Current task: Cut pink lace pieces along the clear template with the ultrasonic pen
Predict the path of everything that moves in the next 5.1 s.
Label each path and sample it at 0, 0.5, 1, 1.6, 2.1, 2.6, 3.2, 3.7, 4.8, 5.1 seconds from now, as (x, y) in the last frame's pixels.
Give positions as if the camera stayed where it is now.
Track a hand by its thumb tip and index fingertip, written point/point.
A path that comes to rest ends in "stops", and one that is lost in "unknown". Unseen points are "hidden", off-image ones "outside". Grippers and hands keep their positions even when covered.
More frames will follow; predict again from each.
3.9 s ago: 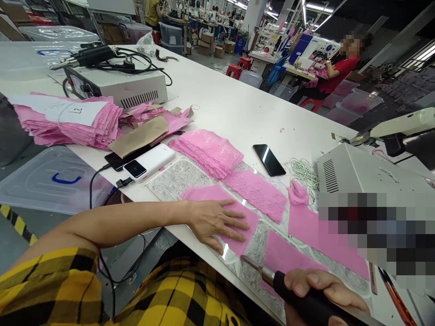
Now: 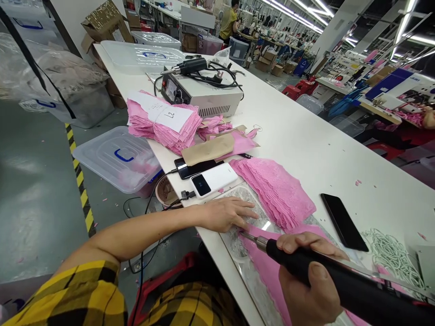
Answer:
black ultrasonic cutting pen: (347, 287) (371, 289) (373, 286) (365, 281) (368, 283) (363, 281) outside outside (419, 308) (412, 303)
left hand: (233, 221)/(246, 233) (230, 217)/(245, 231) (231, 218)/(244, 231) (227, 217)/(241, 230) (228, 213)/(244, 226) (231, 217)/(245, 227) (263, 245)/(275, 248) (274, 258)/(278, 256) (247, 244)/(255, 238) (246, 244)/(253, 239)
right hand: (312, 259)/(315, 251) (330, 255)/(333, 248) (317, 245)/(321, 242) (319, 245)/(324, 240) (320, 249)/(322, 244) (313, 247)/(316, 245) (391, 275)/(397, 270) (380, 266)/(385, 262) (361, 260)/(362, 256) (355, 259)/(359, 260)

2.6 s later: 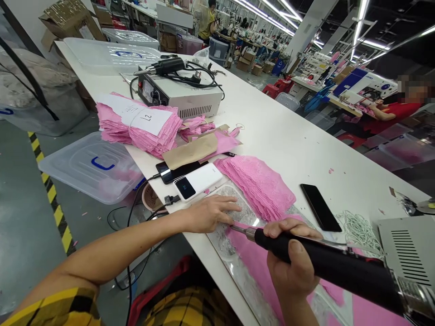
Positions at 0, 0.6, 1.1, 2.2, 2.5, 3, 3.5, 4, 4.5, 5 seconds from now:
black ultrasonic cutting pen: (333, 265) (409, 292) (399, 286) (379, 281) (374, 277) (362, 274) outside outside outside outside
left hand: (219, 218)/(233, 227) (250, 242)/(262, 243) (261, 253)/(265, 250) (234, 243)/(242, 237) (234, 244)/(241, 237) (232, 244)/(240, 236) (238, 246)/(250, 241) (258, 256)/(263, 245) (255, 254)/(263, 245) (255, 253)/(265, 244)
right hand: (292, 239)/(294, 237) (358, 254)/(362, 249) (348, 248)/(352, 243) (333, 245)/(333, 241) (328, 244)/(331, 244) (319, 243)/(321, 241) (391, 272)/(395, 268) (388, 280)/(392, 276) (378, 275)/(382, 275) (416, 302)/(421, 302)

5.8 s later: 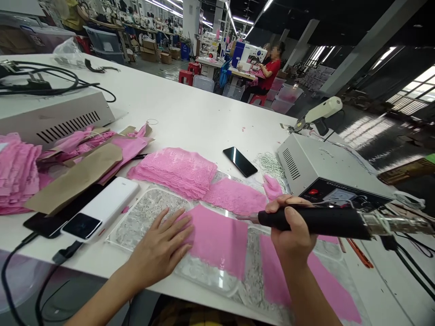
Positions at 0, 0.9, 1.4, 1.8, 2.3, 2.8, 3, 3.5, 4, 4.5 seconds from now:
black ultrasonic cutting pen: (319, 221) (339, 234) (345, 248) (345, 247) (350, 256) (354, 258) (397, 267) (377, 252) (372, 250) (371, 248)
left hand: (189, 241)/(197, 229) (185, 242)/(198, 229) (239, 305)/(247, 280) (240, 308)/(249, 280) (241, 311)/(247, 286) (243, 313)/(249, 288) (259, 313)/(264, 290) (282, 306)/(279, 275) stops
right hand: (284, 208)/(287, 206) (303, 219)/(305, 217) (310, 235)/(307, 228) (308, 235)/(306, 230) (312, 245)/(308, 238) (315, 248)/(312, 242) (349, 249)/(346, 240) (340, 238)/(338, 230) (335, 236)/(332, 228) (331, 233)/(330, 230)

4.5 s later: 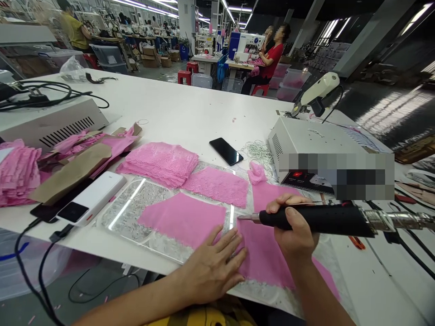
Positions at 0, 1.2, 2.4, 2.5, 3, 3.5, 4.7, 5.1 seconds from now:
black ultrasonic cutting pen: (321, 219) (336, 237) (369, 240) (368, 239) (362, 236) (410, 256) outside outside
left hand: (246, 279)/(248, 251) (237, 294)/(244, 271) (240, 257)/(246, 240) (240, 257)/(246, 240) (240, 255)/(246, 239) (239, 254)/(246, 238) (235, 250)/(246, 238) (235, 250)/(246, 237)
right hand: (287, 208)/(288, 206) (303, 232)/(297, 224) (328, 225)/(328, 219) (327, 224)/(326, 218) (323, 221)/(324, 218) (361, 234)/(362, 230) (383, 239)/(386, 239) (405, 250)/(409, 249)

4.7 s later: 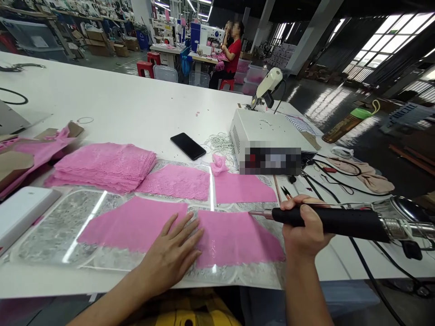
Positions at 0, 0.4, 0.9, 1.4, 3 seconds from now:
black ultrasonic cutting pen: (336, 222) (354, 229) (359, 237) (391, 257) (422, 284)
right hand: (303, 207)/(304, 206) (315, 212)/(318, 211) (322, 220)/(322, 218) (346, 235)/(346, 232) (369, 255)/(368, 251)

